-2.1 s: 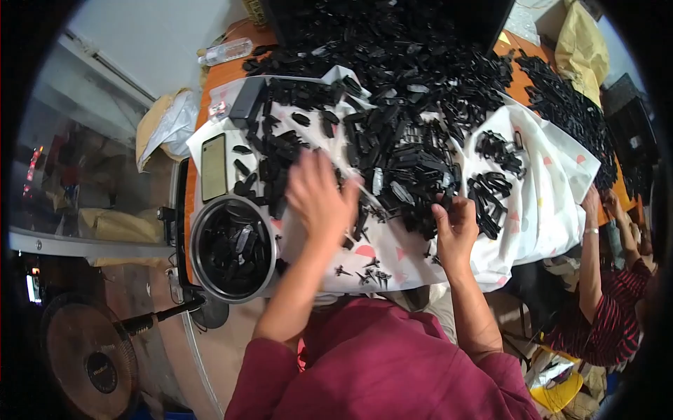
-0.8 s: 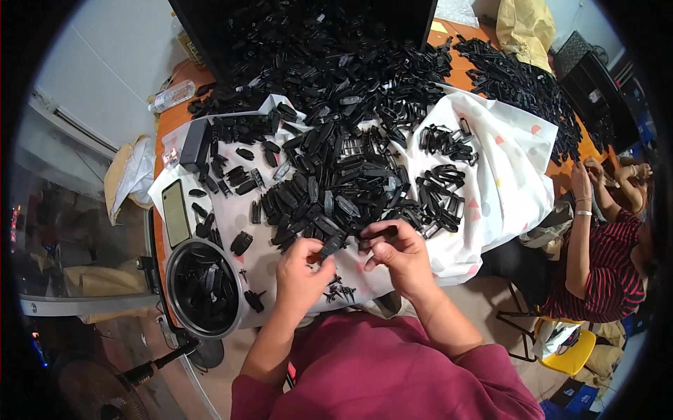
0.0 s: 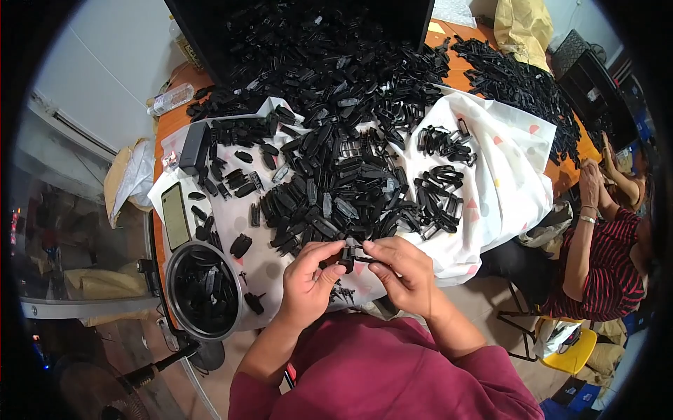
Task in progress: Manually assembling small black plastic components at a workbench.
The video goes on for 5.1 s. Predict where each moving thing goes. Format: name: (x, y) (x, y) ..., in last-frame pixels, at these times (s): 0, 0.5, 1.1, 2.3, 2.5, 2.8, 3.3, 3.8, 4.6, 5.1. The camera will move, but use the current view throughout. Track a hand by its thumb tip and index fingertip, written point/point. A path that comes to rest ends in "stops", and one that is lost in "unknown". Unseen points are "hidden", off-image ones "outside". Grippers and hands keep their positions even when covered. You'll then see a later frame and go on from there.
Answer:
black plastic shell: hidden hidden hidden (345, 247) (350, 252) (349, 257) (340, 272) (306, 265) hidden hidden
black plastic clip frame: hidden hidden hidden (368, 246) (366, 251) (367, 257) (349, 275) hidden hidden hidden
black plastic shell: hidden hidden hidden hidden hidden hidden hidden hidden (324, 239) (326, 254)
left hand: (342, 267)/(337, 246) (346, 266)/(345, 248) (322, 211)/(316, 210) (352, 259)/(348, 231) (355, 265)/(350, 237) (355, 270)/(350, 244) (324, 270)/(335, 260) (296, 251)/(302, 242) (340, 237)/(340, 237) (339, 253)/(346, 232)
right hand: (373, 265)/(367, 244) (363, 274)/(357, 257) (364, 243)/(364, 221) (381, 244)/(373, 235) (376, 248)/(372, 247) (371, 251)/(373, 255) (344, 276)/(349, 268) (332, 266)/(342, 250) (360, 236)/(361, 222) (363, 232)/(355, 220)

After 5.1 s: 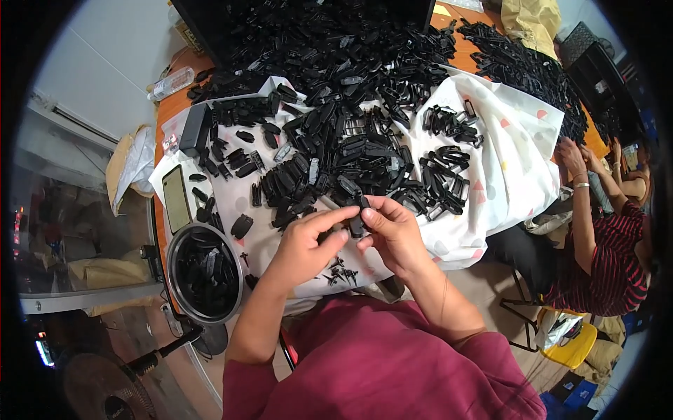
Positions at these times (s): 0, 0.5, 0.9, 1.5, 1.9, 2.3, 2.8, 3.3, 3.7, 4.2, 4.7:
black plastic shell: (328, 235) (339, 239) (347, 232) (348, 242) (358, 249) (360, 249) (355, 253) (359, 256) (321, 276) (244, 261) hidden
black plastic clip frame: (357, 218) (366, 225) (366, 224) (375, 239) (377, 249) (388, 243) (371, 257) (364, 260) (327, 280) hidden hidden
left hand: (342, 234)/(349, 212) (357, 244)/(354, 222) (345, 230)/(348, 215) (353, 250)/(348, 229) (361, 252)/(360, 235) (366, 256)/(362, 234) (363, 255)/(360, 238) (342, 260)/(345, 244) (309, 283)/(308, 266) (250, 271)/(239, 260) (329, 246)/(318, 243)
right hand: (366, 212)/(359, 200) (373, 231)/(364, 211) (374, 236)/(365, 215) (377, 254)/(375, 235) (377, 261)/(378, 240) (386, 256)/(390, 238) (374, 267)/(374, 249) (362, 271)/(364, 252) (329, 286)/(324, 266) (353, 243)/(353, 229) (370, 217)/(372, 211)

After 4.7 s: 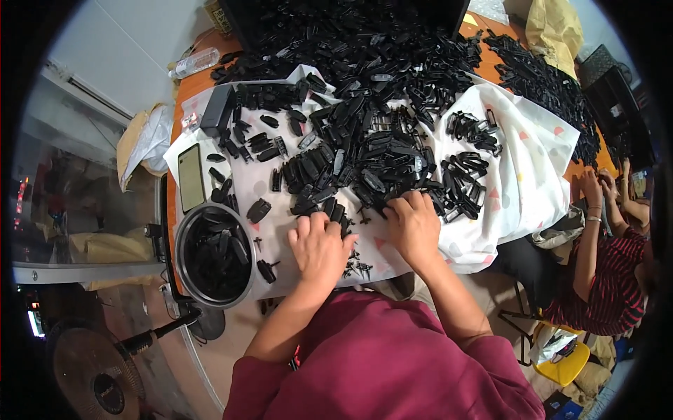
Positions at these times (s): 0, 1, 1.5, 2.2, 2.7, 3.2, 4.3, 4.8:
black plastic shell: hidden (325, 223) (348, 229) (369, 248) hidden hidden hidden hidden
black plastic clip frame: hidden (366, 212) (365, 229) (378, 253) hidden hidden hidden hidden
black plastic shell: hidden hidden hidden hidden (337, 213) (354, 211) (359, 227) (344, 247)
black plastic clip frame: hidden hidden hidden hidden hidden (378, 196) (375, 229) (353, 251)
left hand: (348, 237)/(338, 233) (319, 224)/(319, 217) (341, 236)/(338, 216) (353, 248)/(359, 237) (331, 224)/(324, 216) (357, 218)/(350, 199) (370, 231)/(367, 213) (331, 247)/(344, 239)
right hand: (392, 212)/(395, 206) (359, 224)/(368, 205) (372, 242)/(368, 221) (366, 260)/(369, 244) (404, 185)/(417, 180) (389, 198)/(379, 178) (371, 237)/(375, 224) (351, 259)/(355, 248)

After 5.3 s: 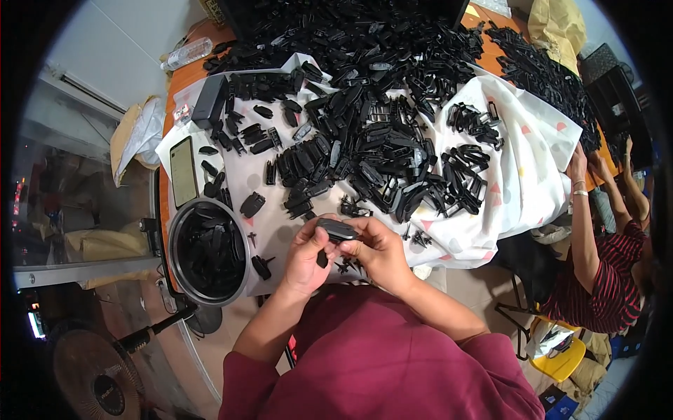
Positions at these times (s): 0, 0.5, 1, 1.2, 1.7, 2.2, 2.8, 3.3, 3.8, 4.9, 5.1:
black plastic shell: hidden hidden (340, 198) (347, 207) (348, 206) (355, 227) (334, 244) hidden hidden hidden hidden
black plastic clip frame: hidden hidden (371, 196) (372, 209) (395, 210) (371, 231) (347, 248) hidden hidden hidden hidden
black plastic shell: hidden hidden hidden hidden hidden hidden hidden hidden (329, 197) (337, 229) (341, 230)
black plastic clip frame: hidden hidden hidden hidden hidden hidden hidden hidden (377, 193) (345, 233) (348, 235)
left hand: (320, 230)/(336, 220) (316, 195)/(315, 188) (338, 208)/(331, 200) (351, 220)/(342, 214) (349, 220)/(340, 199) (356, 235)/(355, 215) (314, 241)/(327, 234) (268, 214)/(260, 205) (328, 210)/(321, 201) (320, 231)/(333, 218) (318, 228)/(332, 217)
right hand: (344, 240)/(345, 228) (357, 220)/(361, 209) (375, 202)/(372, 184) (371, 218)/(371, 194) (389, 225)/(391, 198) (385, 237)/(376, 218) (344, 255)/(349, 238) (396, 175)/(405, 170) (381, 202)/(378, 182) (344, 242)/(349, 230) (348, 242)/(354, 233)

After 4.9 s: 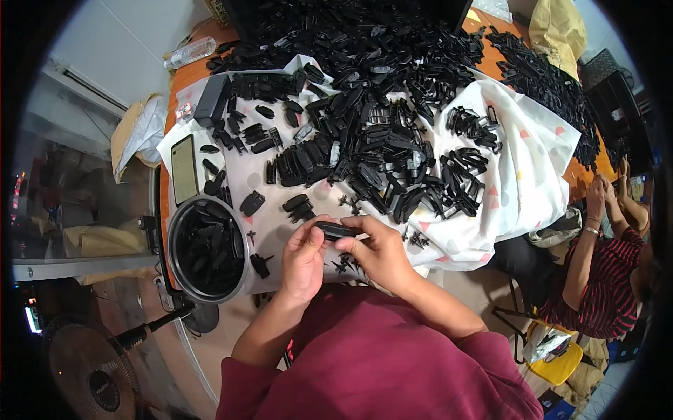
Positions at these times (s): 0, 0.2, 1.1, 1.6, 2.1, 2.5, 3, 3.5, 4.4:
black plastic shell: hidden hidden (331, 220) (344, 222) (350, 234) (347, 227) hidden hidden hidden
black plastic clip frame: hidden hidden (357, 204) (361, 225) (366, 235) (357, 233) hidden hidden hidden
black plastic shell: hidden hidden hidden hidden hidden hidden hidden (331, 188) (356, 205)
left hand: (317, 231)/(331, 218) (315, 227)/(329, 217) (339, 228)/(335, 208) (348, 237)/(340, 212) (353, 243)/(351, 218) (330, 222)/(344, 216) (333, 184)/(325, 174) (339, 197)/(326, 198) (362, 216)/(356, 198)
right hand: (341, 242)/(347, 230) (346, 242)/(351, 233) (369, 210)/(352, 196) (374, 223)/(363, 217) (374, 230)/(367, 226) (352, 235)/(357, 230) (397, 190)/(393, 186) (397, 198)/(391, 190) (385, 198)/(394, 182)

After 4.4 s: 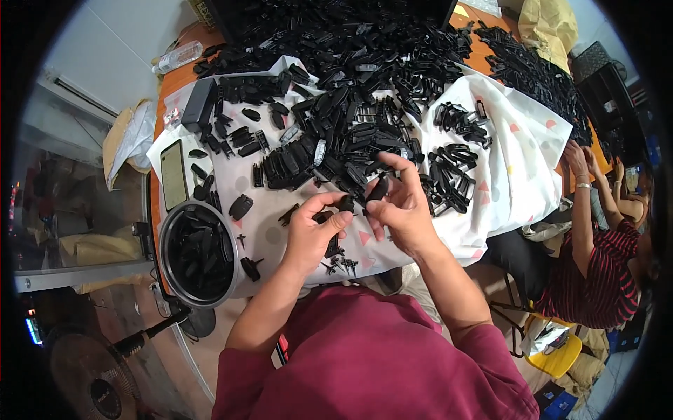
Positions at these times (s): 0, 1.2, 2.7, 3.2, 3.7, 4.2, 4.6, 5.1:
black plastic shell: (345, 206) (342, 240) hidden hidden hidden hidden hidden hidden
black plastic clip frame: (377, 191) (352, 245) hidden hidden hidden hidden hidden hidden
black plastic shell: hidden hidden (337, 214) (351, 222) hidden hidden hidden hidden
black plastic clip frame: hidden hidden (352, 215) (359, 227) hidden hidden hidden hidden
black plastic shell: hidden hidden hidden hidden hidden (304, 175) (345, 197) (350, 202)
left hand: (350, 216)/(345, 199) (330, 239)/(336, 228) (342, 230)/(337, 199) (339, 223)/(343, 205) (322, 158)/(312, 155) (317, 171)/(308, 170) (349, 204)/(342, 181) (356, 214)/(350, 189)
right hand: (372, 198)/(381, 182) (348, 251)/(355, 243) (369, 224)/(355, 204) (354, 239)/(356, 219) (381, 207)/(385, 192) (388, 193)/(393, 190) (368, 199)/(371, 185) (377, 204)/(371, 191)

